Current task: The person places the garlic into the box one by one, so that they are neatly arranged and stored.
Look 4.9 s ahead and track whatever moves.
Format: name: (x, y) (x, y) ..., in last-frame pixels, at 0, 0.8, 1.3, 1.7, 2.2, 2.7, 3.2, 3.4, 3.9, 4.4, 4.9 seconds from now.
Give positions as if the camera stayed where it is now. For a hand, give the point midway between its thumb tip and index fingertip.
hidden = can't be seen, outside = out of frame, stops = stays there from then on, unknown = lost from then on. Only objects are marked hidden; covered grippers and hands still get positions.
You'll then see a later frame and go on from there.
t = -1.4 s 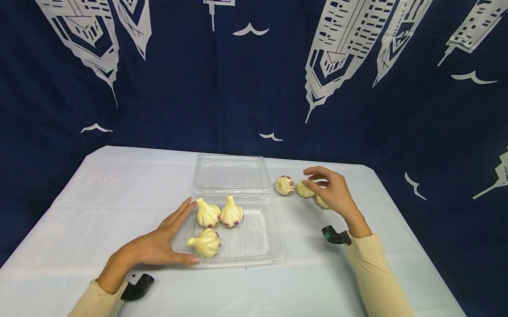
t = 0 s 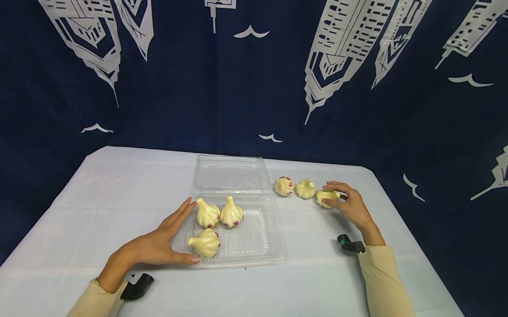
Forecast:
pale yellow garlic bulb: (325, 199) (325, 199) (326, 199) (325, 198) (323, 195) (320, 192) (311, 191) (304, 193) (287, 200) (265, 216) (246, 230)
right hand: (331, 194) (331, 195) (332, 194) (332, 192) (329, 190) (324, 187) (314, 188) (308, 190) (291, 199) (269, 215) (250, 228)

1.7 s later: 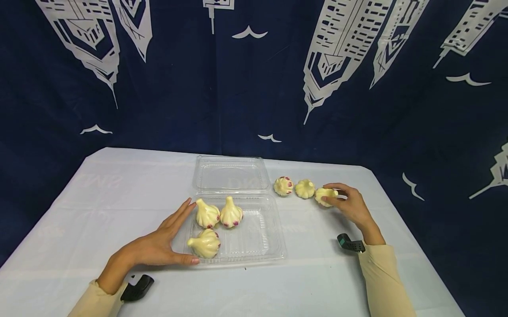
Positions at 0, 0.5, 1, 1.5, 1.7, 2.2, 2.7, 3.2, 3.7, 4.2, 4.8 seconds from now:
pale yellow garlic bulb: (325, 197) (323, 195) (319, 192) (310, 190) (303, 192) (286, 200) (264, 216) (246, 231) (235, 242) stops
right hand: (331, 192) (328, 189) (324, 187) (313, 187) (308, 190) (290, 199) (268, 215) (249, 228) (235, 236) (233, 239) (234, 235)

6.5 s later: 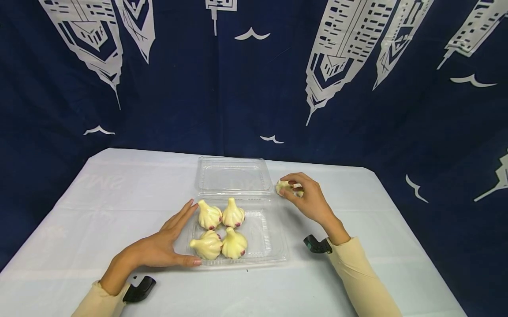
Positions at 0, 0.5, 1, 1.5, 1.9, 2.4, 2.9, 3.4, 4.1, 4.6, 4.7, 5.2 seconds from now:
garlic bulb with purple spots: (283, 188) (285, 187) (285, 187) (284, 187) (288, 183) (287, 183) (284, 190) (266, 199) (264, 214) (261, 219) (259, 221) (260, 228)
right hand: (289, 187) (292, 183) (292, 186) (293, 186) (296, 182) (294, 183) (288, 192) (277, 199) (270, 217) (267, 220) (266, 222) (264, 228)

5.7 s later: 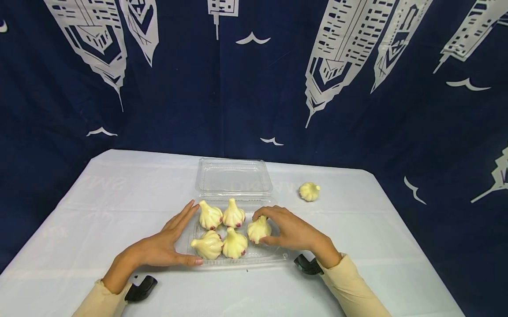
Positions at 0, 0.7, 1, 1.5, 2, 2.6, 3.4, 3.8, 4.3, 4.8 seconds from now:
garlic bulb with purple spots: (259, 231) (259, 240) stops
right hand: (265, 232) (264, 239) (263, 239) (263, 233) (274, 214) (303, 186) (314, 188) (315, 191) (314, 191) (311, 189)

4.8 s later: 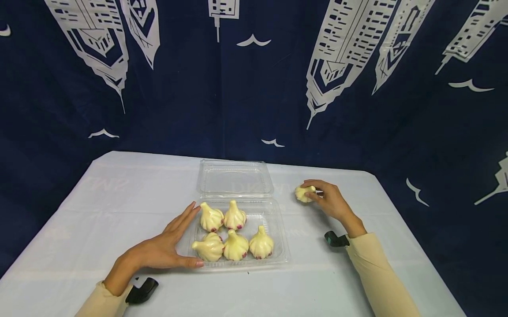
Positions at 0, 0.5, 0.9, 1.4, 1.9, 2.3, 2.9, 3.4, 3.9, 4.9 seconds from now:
pale yellow garlic bulb: (305, 194) (296, 194) (287, 194) (275, 201) (264, 208) (258, 213) (258, 214) (259, 215) (258, 217) (260, 221)
right hand: (312, 191) (304, 191) (296, 191) (284, 196) (271, 204) (266, 209) (265, 209) (265, 210) (265, 209) (269, 208)

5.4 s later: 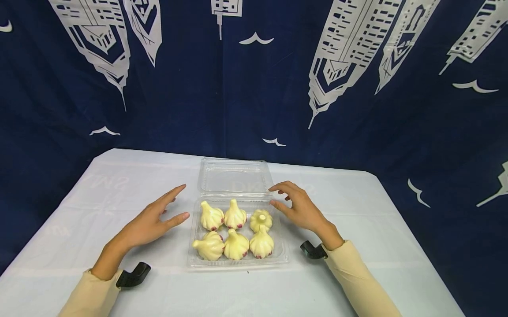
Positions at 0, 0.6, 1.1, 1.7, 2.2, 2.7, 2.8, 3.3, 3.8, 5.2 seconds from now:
clear plastic hinged box lid: (236, 177) (236, 177) (235, 177) (236, 171) (238, 164) (242, 169) (242, 172) (243, 191) (240, 217) (239, 226)
left hand: (195, 200) (203, 182) (210, 187) (210, 184) (207, 179) (205, 183) (204, 186) (194, 193) (199, 233) (202, 247)
right hand: (278, 196) (280, 188) (279, 190) (281, 188) (288, 179) (295, 179) (296, 181) (306, 197) (300, 235) (292, 247)

